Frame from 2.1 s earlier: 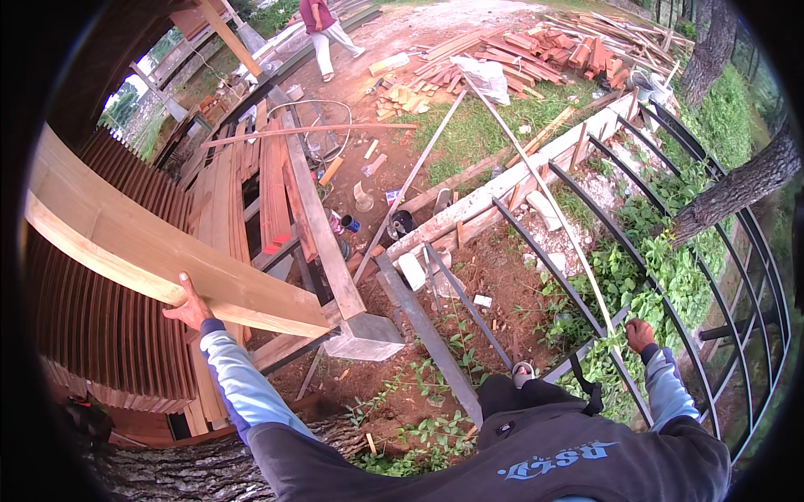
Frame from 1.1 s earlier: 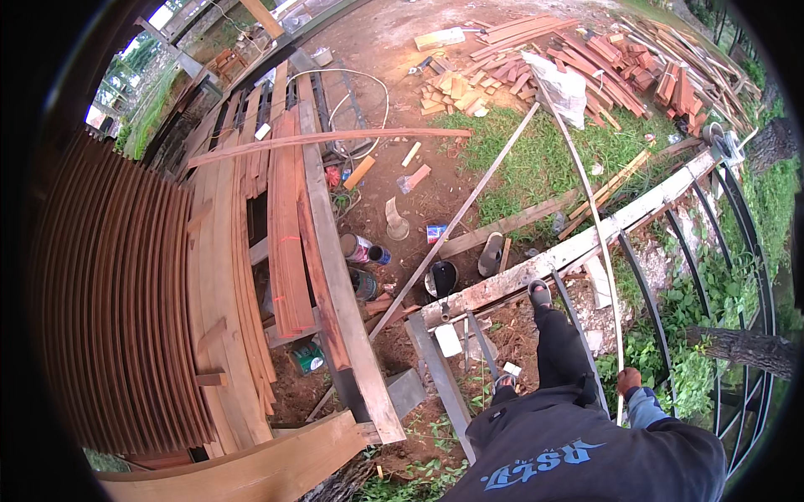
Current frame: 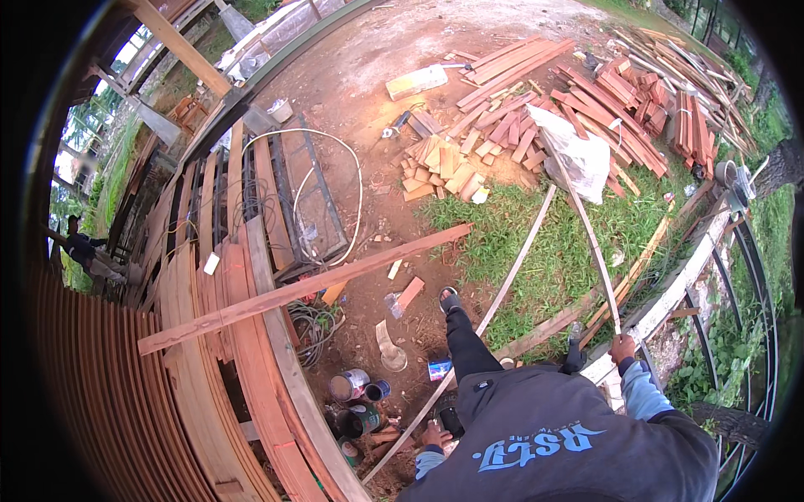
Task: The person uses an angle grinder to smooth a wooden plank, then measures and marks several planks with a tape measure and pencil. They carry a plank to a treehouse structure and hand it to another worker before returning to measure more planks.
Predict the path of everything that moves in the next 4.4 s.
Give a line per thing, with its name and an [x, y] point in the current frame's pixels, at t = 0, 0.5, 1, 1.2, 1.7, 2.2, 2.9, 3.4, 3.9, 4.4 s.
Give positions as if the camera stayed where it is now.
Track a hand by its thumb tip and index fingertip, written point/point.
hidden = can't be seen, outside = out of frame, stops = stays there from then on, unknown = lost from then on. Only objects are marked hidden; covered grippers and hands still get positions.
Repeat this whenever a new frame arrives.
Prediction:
left hand: [428, 418]/[437, 423] [323, 253]/[333, 255] [355, 268]/[366, 275] [343, 237]/[353, 245] [327, 190]/[332, 196] [309, 154]/[312, 161] [310, 115]/[311, 122] [317, 85]/[314, 92] [337, 57]/[332, 66] [355, 49]/[351, 54]
right hand: [612, 336]/[611, 338] [523, 233]/[526, 236] [465, 177]/[471, 184] [395, 121]/[396, 128] [445, 159]/[448, 165] [377, 113]/[380, 119] [355, 96]/[362, 106] [353, 79]/[355, 88] [352, 69]/[350, 78] [354, 53]/[352, 57]

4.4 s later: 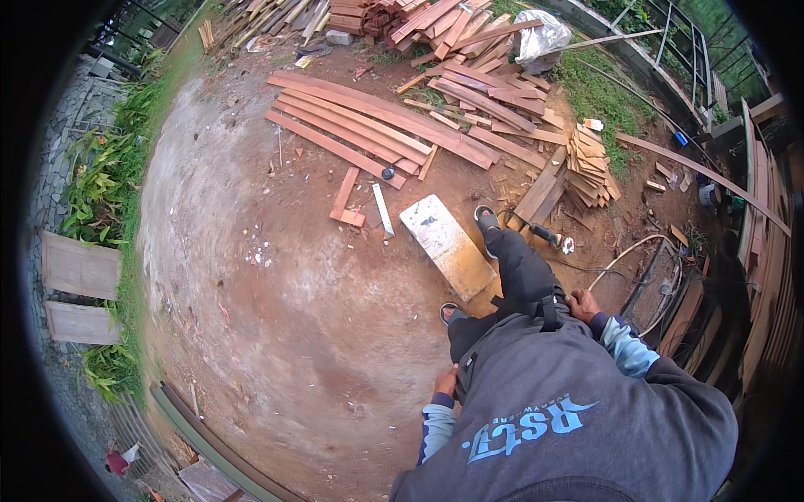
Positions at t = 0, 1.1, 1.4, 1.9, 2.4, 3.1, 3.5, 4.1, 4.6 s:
black tape measure with yellow blade: [388, 173] [388, 173] [388, 173] [388, 173] [388, 173] [388, 173] [388, 173] [388, 173] [378, 186]
left hand: [455, 362]/[456, 374] [448, 215]/[437, 229] [434, 186]/[421, 192] [383, 186]/[381, 197] [445, 144]/[440, 151] [454, 155]/[453, 159] [432, 154]/[431, 156] [388, 180]/[376, 173] [384, 184]/[381, 187]
right hand: [566, 298]/[570, 301] [553, 233]/[552, 237] [545, 243]/[542, 247] [531, 233]/[529, 239] [537, 160]/[538, 162] [514, 129]/[515, 130] [528, 157]/[529, 162] [524, 165]/[526, 168] [527, 166]/[528, 168]

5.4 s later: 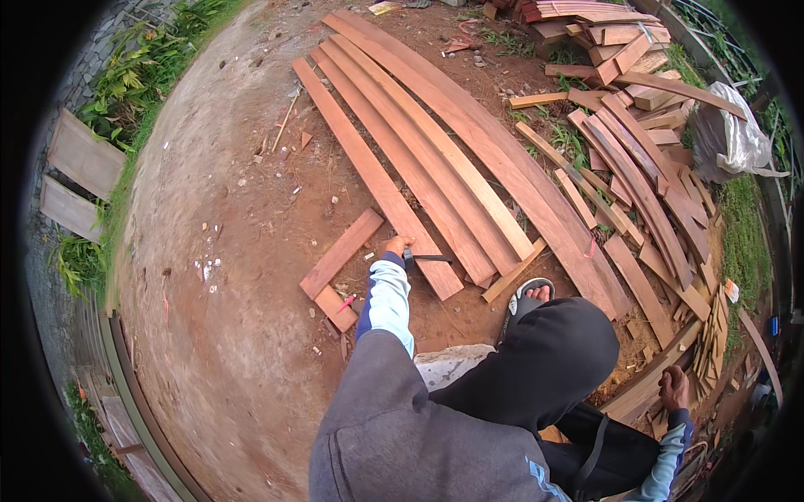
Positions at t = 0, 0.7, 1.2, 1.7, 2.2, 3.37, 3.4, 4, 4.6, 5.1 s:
black tape measure with yellow blade: [406, 256] [563, 284] [499, 280] [513, 259] [567, 264] [584, 264] [582, 263] [576, 264] [564, 272] [569, 277]
reddish-brown wooden plank: [374, 174] [475, 170] [469, 172] [456, 187] [569, 198] [630, 306] [629, 304] [632, 297] [630, 301] [603, 254]
left hand: [411, 240]/[407, 240] [585, 262]/[581, 266] [504, 262]/[516, 244] [520, 235]/[518, 234] [580, 226]/[580, 243] [601, 228]/[590, 252] [600, 227]/[587, 252] [598, 231]/[589, 249] [577, 244]/[573, 252] [588, 252]/[588, 253]
right hand: [668, 371]/[665, 374] [627, 318]/[647, 274] [627, 322]/[643, 279] [640, 358]/[660, 324] [669, 377]/[695, 347] [655, 365]/[662, 363] [655, 365]/[660, 364] [661, 367]/[673, 361] [631, 400]/[655, 379] [620, 411]/[621, 400]

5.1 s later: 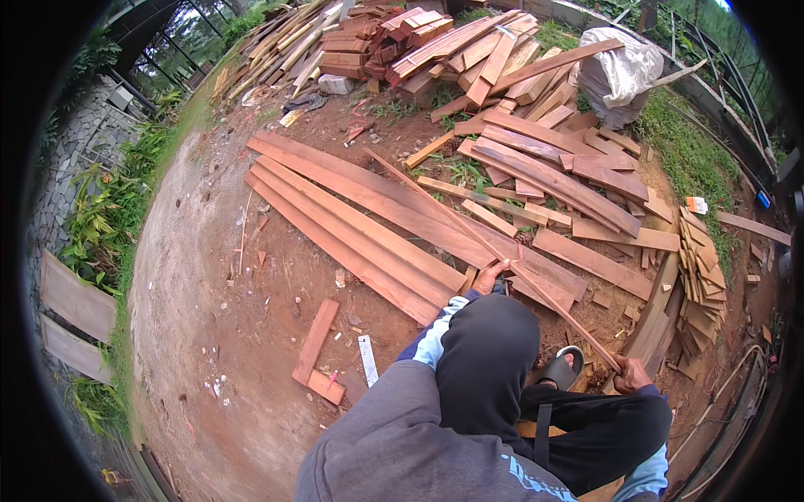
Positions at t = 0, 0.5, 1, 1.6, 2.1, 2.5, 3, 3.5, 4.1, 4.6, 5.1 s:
black tape measure with yellow blade: [499, 287] hidden hidden hidden [495, 290] [487, 292] [494, 308] [507, 307] [563, 306] [524, 292] [499, 315]
reddish-brown wooden plank: [498, 255] [491, 256] [491, 258] [491, 256] [491, 260] [490, 264] [539, 290] [569, 302] [611, 327] stops
left hand: [507, 258]/[512, 259] [506, 262]/[508, 263] [505, 263]/[506, 267] [503, 264]/[507, 270] [499, 263]/[505, 272] [496, 271]/[496, 275] [502, 281]/[505, 288] [521, 291]/[523, 297] [568, 323]/[584, 299] [528, 300]/[522, 296] [508, 319]/[504, 319]
right hand: [618, 377]/[615, 367] [603, 385]/[603, 378] [606, 385]/[603, 381] [606, 386]/[600, 377] [606, 385]/[604, 371] [600, 389]/[608, 365] [606, 360]/[626, 327] [618, 355]/[634, 336] [566, 307]/[569, 302] [613, 317]/[610, 319] [633, 341]/[630, 344]

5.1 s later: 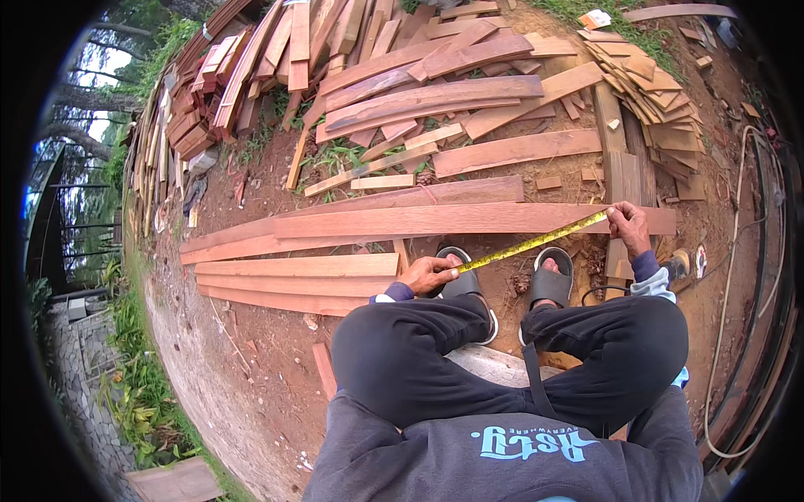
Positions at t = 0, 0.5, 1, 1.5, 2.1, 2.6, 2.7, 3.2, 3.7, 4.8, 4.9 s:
black tape measure with yellow blade: [446, 275] [454, 276] [463, 267] [441, 298] [389, 247] [350, 263] [317, 280] [256, 404] [357, 428] [400, 439] [400, 440]
reddish-brown wooden plank: [471, 218] [441, 217] [402, 228] [380, 213] [377, 232] [338, 241] [308, 259] [295, 359] [320, 389] [321, 409] [321, 409]
left hand: [457, 274]/[457, 273] [455, 281]/[459, 287] [438, 328]/[445, 329] [435, 299]/[443, 299] [360, 236]/[371, 232] [314, 255]/[327, 247] [283, 275]/[294, 267] [234, 407]/[238, 397] [336, 421]/[345, 420] [384, 429]/[391, 429] [384, 430]/[390, 430]
right hand: [611, 209]/[609, 214] [598, 237]/[588, 194] [580, 240]/[566, 200] [533, 215]/[514, 175] [526, 225]/[497, 196] [635, 203]/[653, 186] [614, 197]/[634, 174] [318, 398]/[336, 395] [401, 418]/[395, 407] [413, 425]/[404, 415] [410, 430]/[399, 421]

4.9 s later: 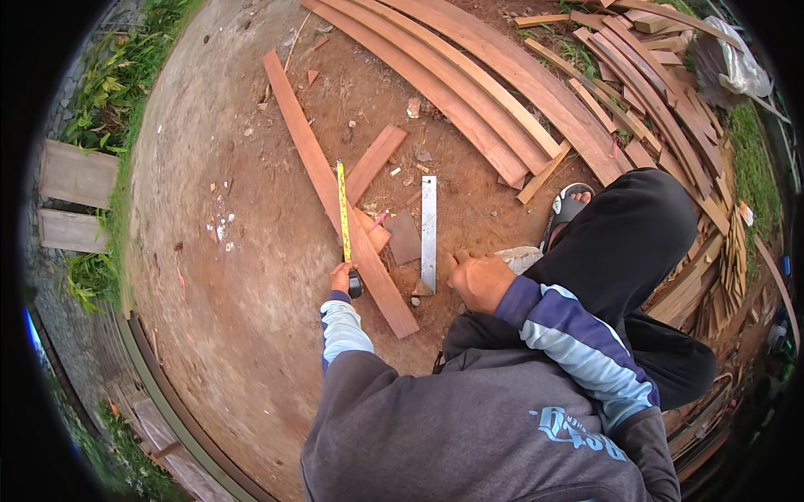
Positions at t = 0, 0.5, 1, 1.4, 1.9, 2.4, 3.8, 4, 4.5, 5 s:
black tape measure with yellow blade: [354, 284] [443, 208] [509, 186] [516, 195] [531, 166] [573, 165] [633, 204] [628, 205] [570, 126] [562, 119]
light tan wooden plank: [475, 63] [475, 63] [475, 63] [474, 57] [632, 143] [639, 229] [652, 251] stops
left hand: [350, 260]/[354, 266] [436, 181]/[443, 185] [502, 159]/[508, 166] [513, 168]/[518, 177] [531, 136]/[539, 147] [584, 144]/[585, 155] [637, 213]/[626, 206] [635, 218]/[627, 212] [579, 136]/[569, 128] [566, 132]/[573, 117]
right hand: [459, 282]/[456, 263] [723, 160]/[707, 135] [590, 172]/[596, 164] [533, 163]/[546, 144] [674, 269]/[683, 245] [673, 351]/[687, 336] [666, 335]/[658, 335] [663, 340]/[652, 343] [658, 271]/[678, 263] [650, 294]/[669, 270]

